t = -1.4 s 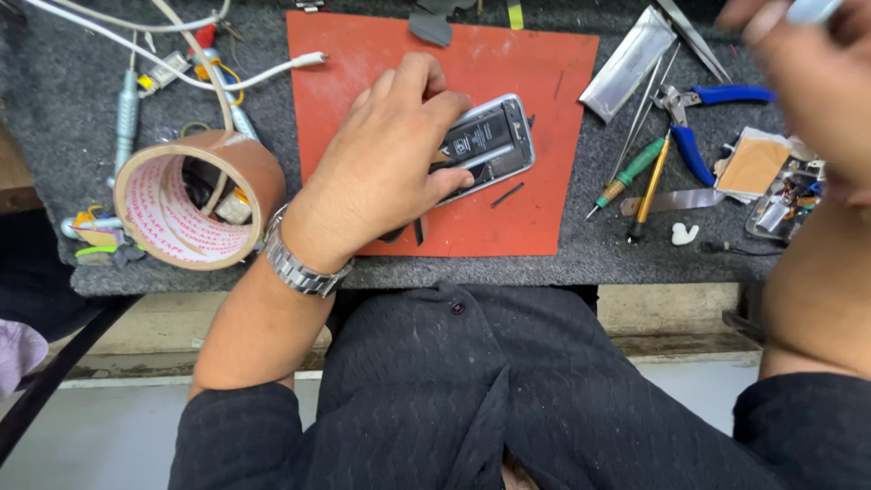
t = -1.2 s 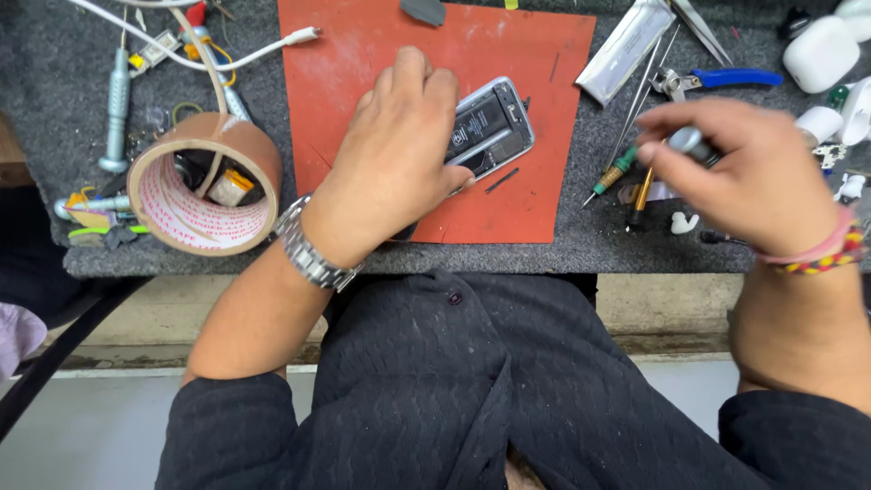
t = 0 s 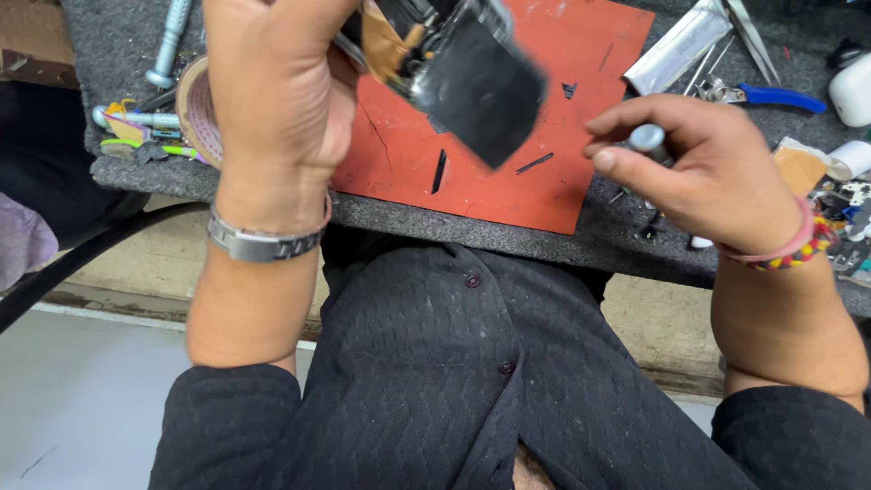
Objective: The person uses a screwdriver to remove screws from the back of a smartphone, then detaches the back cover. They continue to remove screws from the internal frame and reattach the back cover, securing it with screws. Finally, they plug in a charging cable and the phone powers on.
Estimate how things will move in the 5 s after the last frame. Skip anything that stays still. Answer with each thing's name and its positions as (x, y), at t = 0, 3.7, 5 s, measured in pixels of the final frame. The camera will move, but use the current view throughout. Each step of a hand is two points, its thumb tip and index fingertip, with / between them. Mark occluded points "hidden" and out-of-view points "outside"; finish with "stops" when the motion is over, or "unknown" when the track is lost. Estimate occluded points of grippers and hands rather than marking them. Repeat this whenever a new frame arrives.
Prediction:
smartphone with exposed back: (429, 48) (511, 74) outside
silver-blue precision screwdriver: (642, 140) hidden (645, 23)
left hand: outside (539, 30)/(544, 33) outside
right hand: (602, 162)/(596, 133) outside (630, 46)/(650, 57)

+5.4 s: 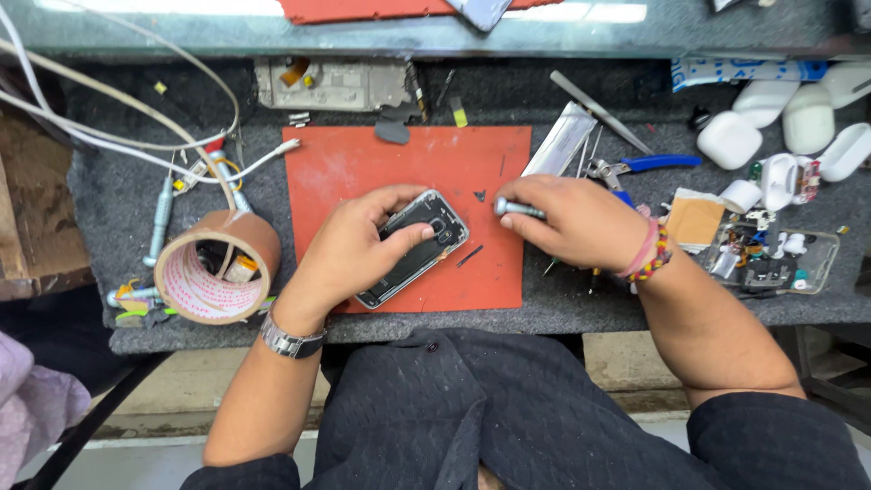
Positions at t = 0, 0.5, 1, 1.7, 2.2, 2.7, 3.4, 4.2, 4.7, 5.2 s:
smartphone with exposed back: (406, 249) (422, 237) (429, 232) (441, 226) (355, 296) (361, 266) (469, 193) (470, 187) stops
silver-blue precision screwdriver: (521, 210) (542, 212) (564, 229) (639, 136) hidden hidden hidden (619, 128) (607, 143) (602, 158)
brown packing tape roll: (218, 267) (218, 267) (218, 267) (218, 267) (183, 272) (164, 230) stops
left hand: (426, 230)/(425, 195) (451, 221)/(448, 182) (452, 215)/(455, 173) (456, 188)/(460, 150) (348, 286)/(311, 208) (359, 250)/(345, 192) (476, 169)/(481, 126) (504, 168)/(503, 151) (503, 171)/(500, 141) (482, 183)/(477, 78)
right hand: (509, 224)/(503, 199) (536, 242)/(516, 197) (559, 253)/(521, 195) (619, 170)/(612, 111) unknown

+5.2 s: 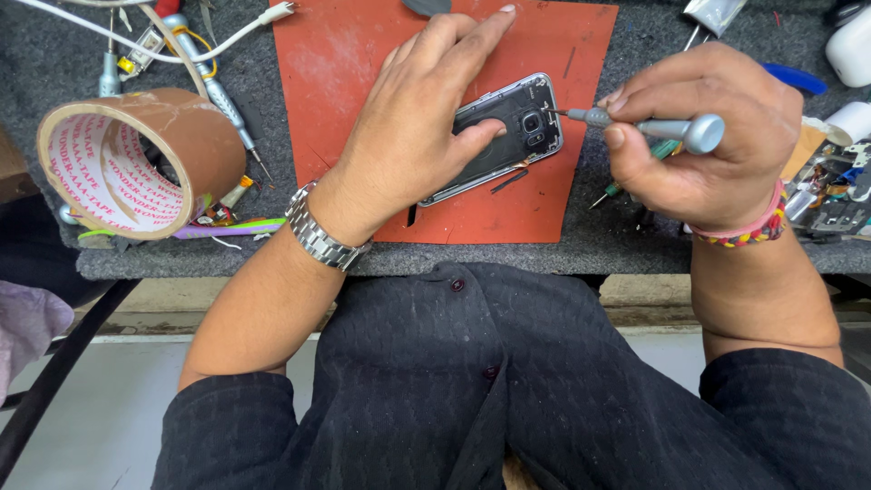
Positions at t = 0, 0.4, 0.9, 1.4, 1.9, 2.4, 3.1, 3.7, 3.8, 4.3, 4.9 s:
smartphone with exposed back: (486, 140) (482, 138) (478, 139) (470, 143) (474, 152) (474, 158) (472, 161) (470, 160) (472, 159) (470, 165) (463, 165)
silver-blue precision screwdriver: (640, 125) (620, 124) (609, 134) (582, 124) (590, 133) (596, 136) (598, 137) (756, 74) (738, 82) (732, 102) (614, 193)
left hand: (497, 133)/(507, 9) (493, 130)/(502, 17) (491, 130)/(499, 22) (484, 133)/(486, 34) (488, 140)/(494, 43) (486, 148)/(493, 55) (486, 150)/(494, 60) (482, 150)/(489, 62) (483, 150)/(491, 61) (489, 145)/(499, 80) (510, 186)/(518, 164)
right hand: (611, 122)/(626, 112) (583, 120)/(604, 113) (573, 130)/(588, 121) (567, 140)/(605, 138) (583, 161)/(618, 140) (572, 159)/(611, 136) (561, 156)/(595, 125) (714, 104)/(752, 84) (729, 101)/(760, 84) (717, 118)/(758, 109) (591, 187)/(650, 182)

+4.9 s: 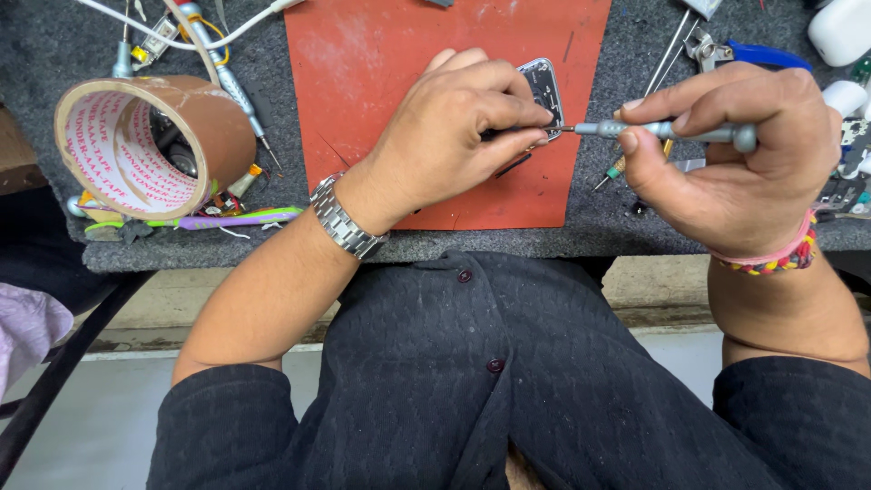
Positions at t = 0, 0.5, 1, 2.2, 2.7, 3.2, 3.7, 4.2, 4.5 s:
smartphone with exposed back: (490, 125) (490, 126) (493, 125) (485, 125) (486, 121) (481, 115) (482, 114) (503, 125) (504, 139)
silver-blue precision screwdriver: (653, 131) (657, 136) (660, 137) (593, 117) (601, 115) (615, 134) (597, 119) (703, 91) (657, 127)
left hand: (538, 144)/(546, 120) (538, 146)/(539, 130) (538, 147)/(538, 129) (497, 139)/(516, 118) (516, 144)/(505, 127) (495, 160)/(516, 117) (504, 158)/(520, 116) (515, 154)/(513, 79) (528, 141)/(523, 99)
right hand: (626, 130)/(693, 111) (626, 134)/(695, 116) (627, 139)/(691, 125) (570, 113)/(614, 111) (572, 114)/(620, 111) (589, 130)/(635, 125) (569, 118)/(610, 116) (698, 106)/(775, 37) (651, 95)/(691, 37)

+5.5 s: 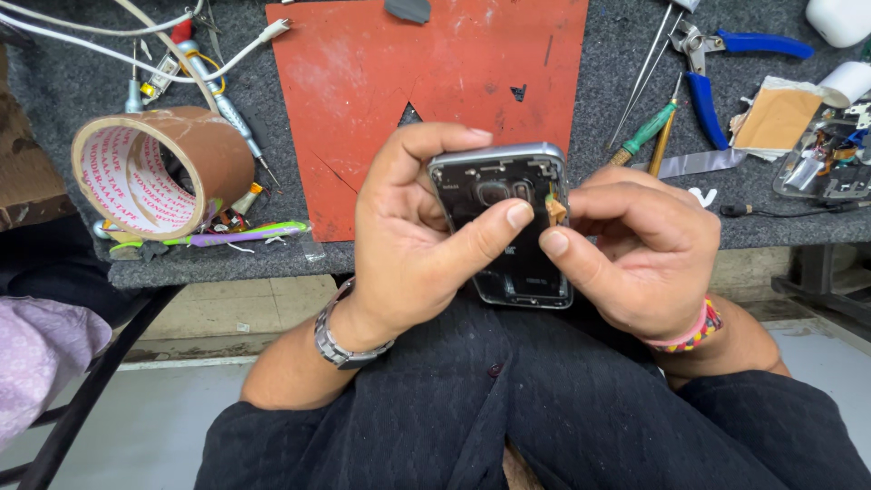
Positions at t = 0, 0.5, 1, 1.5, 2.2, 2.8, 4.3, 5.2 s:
smartphone with exposed back: (510, 225) (511, 239) (486, 219) (461, 207) (447, 210) (410, 178) (390, 173) (364, 168)
silver-blue precision screwdriver: hidden hidden hidden hidden (521, 202) (565, 127) (512, 244) (705, 116)
left hand: (514, 210)/(479, 151) (514, 236)/(474, 188) (487, 209)/(446, 171) (472, 188)/(462, 151) (462, 192)/(452, 159) (423, 192)/(436, 130) (392, 182)/(428, 127) (359, 180)/(373, 125)
right hand: (552, 235)/(562, 209) (547, 232)/(561, 215) (523, 206)/(529, 199) (503, 184)/(503, 177) (508, 218)/(509, 188) (570, 165)/(573, 140) (499, 250)/(502, 235) (724, 112)/(720, 110)

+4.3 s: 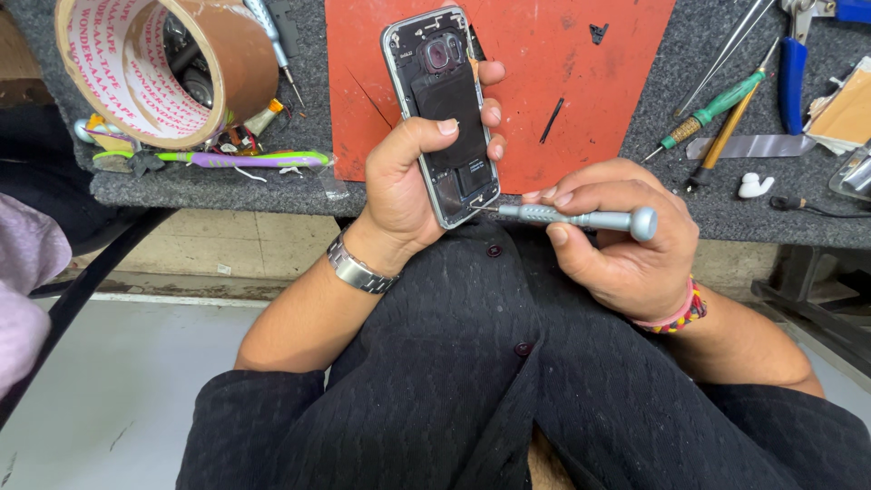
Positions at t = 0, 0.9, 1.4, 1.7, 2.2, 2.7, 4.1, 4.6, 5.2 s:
smartphone with exposed back: (442, 117) (416, 107) (376, 108) (389, 108) (489, 133) (516, 150) stops
silver-blue precision screwdriver: (572, 218) (794, 104) (759, 146) (745, 153) (746, 159) (715, 162) (705, 170) (701, 173) (701, 180)
left hand: (447, 127)/(493, 70) (410, 120)/(432, 57) (359, 124)/(390, 63) (370, 115)/(407, 65) (495, 120)/(541, 74) (517, 137)/(572, 100) (525, 144)/(575, 107) (521, 145)/(573, 111) (519, 141)/(570, 100)
right hand: (554, 222)/(563, 206) (820, 102)/(813, 100) (754, 134)/(766, 134) (732, 141)/(748, 140) (759, 160)/(762, 147) (713, 167)/(739, 146) (696, 174)/(728, 153) (689, 179)/(721, 157) (689, 183)/(723, 162)

